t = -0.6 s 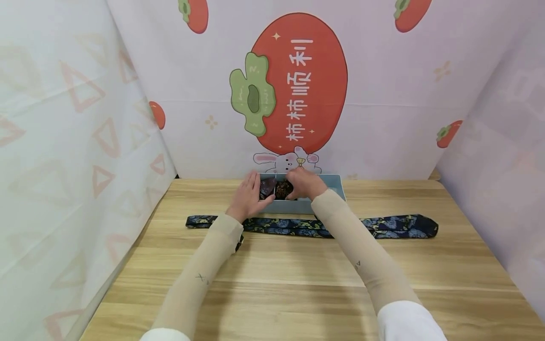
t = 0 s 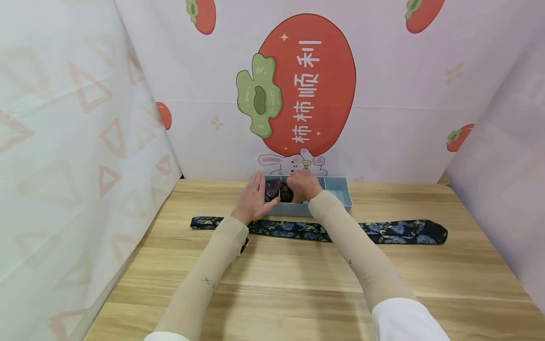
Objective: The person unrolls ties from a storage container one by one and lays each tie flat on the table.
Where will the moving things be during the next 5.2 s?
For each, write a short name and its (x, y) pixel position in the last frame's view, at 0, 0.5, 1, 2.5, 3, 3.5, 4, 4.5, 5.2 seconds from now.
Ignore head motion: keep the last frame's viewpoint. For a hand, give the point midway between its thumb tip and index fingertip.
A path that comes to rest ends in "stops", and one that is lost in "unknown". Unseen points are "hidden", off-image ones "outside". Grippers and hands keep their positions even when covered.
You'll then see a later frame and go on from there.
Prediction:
black and brown patterned tie: (287, 192) (285, 193) (285, 193) (288, 185) (294, 171) (308, 187) (313, 224) (308, 253) (313, 267)
left hand: (271, 187) (271, 187) (272, 187) (271, 188) (271, 188) (271, 188) (270, 187) (273, 187) (302, 256)
right hand: (292, 198) (290, 195) (287, 196) (290, 187) (294, 172) (308, 188) (318, 230) (313, 255) (314, 267)

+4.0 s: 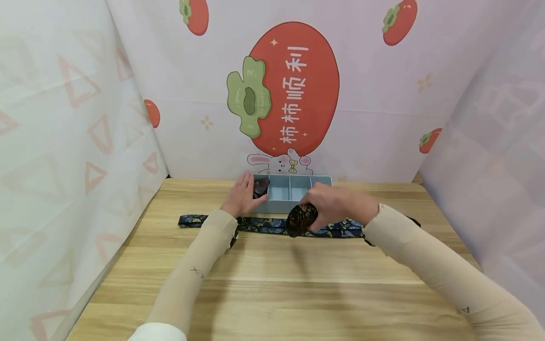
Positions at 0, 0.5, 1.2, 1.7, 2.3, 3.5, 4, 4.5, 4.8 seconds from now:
black and brown patterned tie: (301, 219) (296, 247) (300, 260) (309, 262) (318, 263) (302, 260) (297, 259) (295, 256) (302, 261)
left hand: (259, 186) (262, 184) (290, 250) (302, 255) (306, 257) (305, 256) (295, 252) (277, 255) (294, 250)
right hand: (306, 223) (301, 248) (301, 260) (306, 261) (329, 272) (308, 267) (308, 266) (314, 267) (314, 267)

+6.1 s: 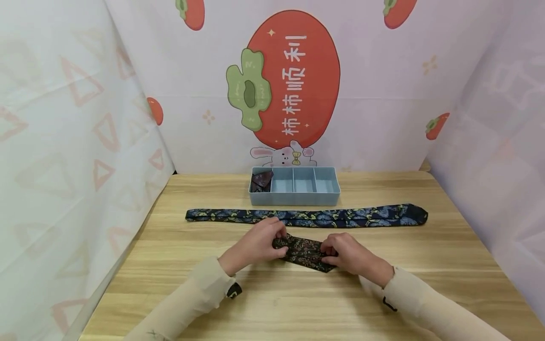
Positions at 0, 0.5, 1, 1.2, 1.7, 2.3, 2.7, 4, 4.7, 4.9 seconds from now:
black and brown patterned tie: (302, 252) (305, 253) (298, 252) (297, 252) (302, 254) (309, 255) (315, 255) (322, 257) stops
left hand: (287, 246) (292, 250) (270, 240) (262, 235) (266, 231) (273, 233) (282, 241) (276, 240) (251, 237) (242, 241)
right hand: (322, 259) (322, 259) (324, 261) (330, 262) (335, 263) (341, 261) (327, 260) (339, 262) (349, 260) (354, 259)

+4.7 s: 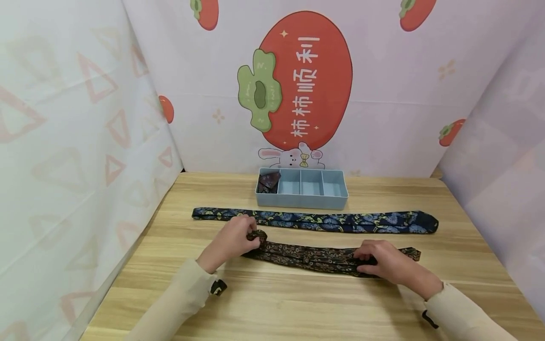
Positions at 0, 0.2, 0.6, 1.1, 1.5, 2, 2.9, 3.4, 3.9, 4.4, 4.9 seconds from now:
left hand: (257, 239) (248, 241) (260, 236) (267, 243) (248, 242) (231, 242) (241, 243) (216, 244) (234, 241) (215, 241) (208, 239)
right hand: (356, 266) (361, 265) (361, 266) (361, 265) (361, 265) (372, 263) (374, 264) (379, 263) (379, 263) (383, 264) (387, 263)

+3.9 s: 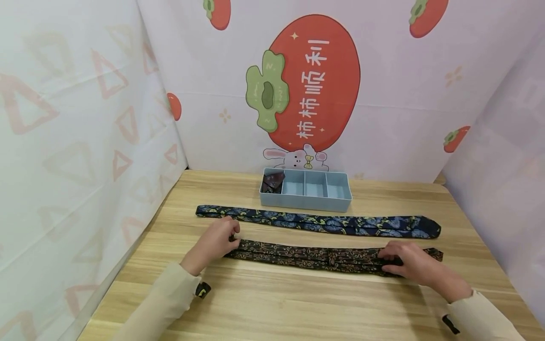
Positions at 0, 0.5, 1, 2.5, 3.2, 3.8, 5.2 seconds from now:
black and brown patterned tie: (328, 259) (326, 258) (324, 257) (314, 256) (311, 248) (304, 246) (304, 246)
left hand: (237, 240) (218, 239) (212, 237) (179, 241) (186, 225) (188, 217) (276, 186)
right hand: (381, 266) (385, 267) (389, 266) (411, 262) (423, 258) (419, 240) (332, 186)

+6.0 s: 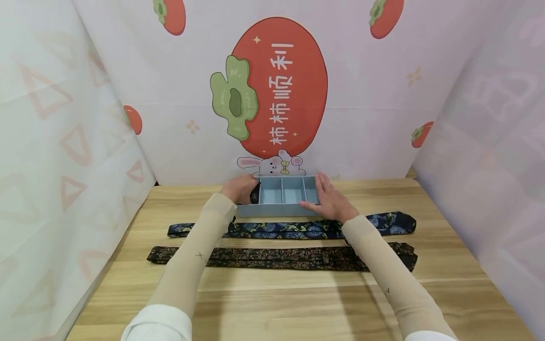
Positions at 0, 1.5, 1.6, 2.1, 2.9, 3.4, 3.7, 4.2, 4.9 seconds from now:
dark purple tie: (254, 192) (254, 193) (254, 193) (252, 182) (259, 206) (276, 241) (283, 267) (287, 289) (282, 299)
left hand: (253, 198) (250, 197) (251, 196) (251, 184) (256, 211) (274, 245) (283, 271) (291, 288) (278, 298)

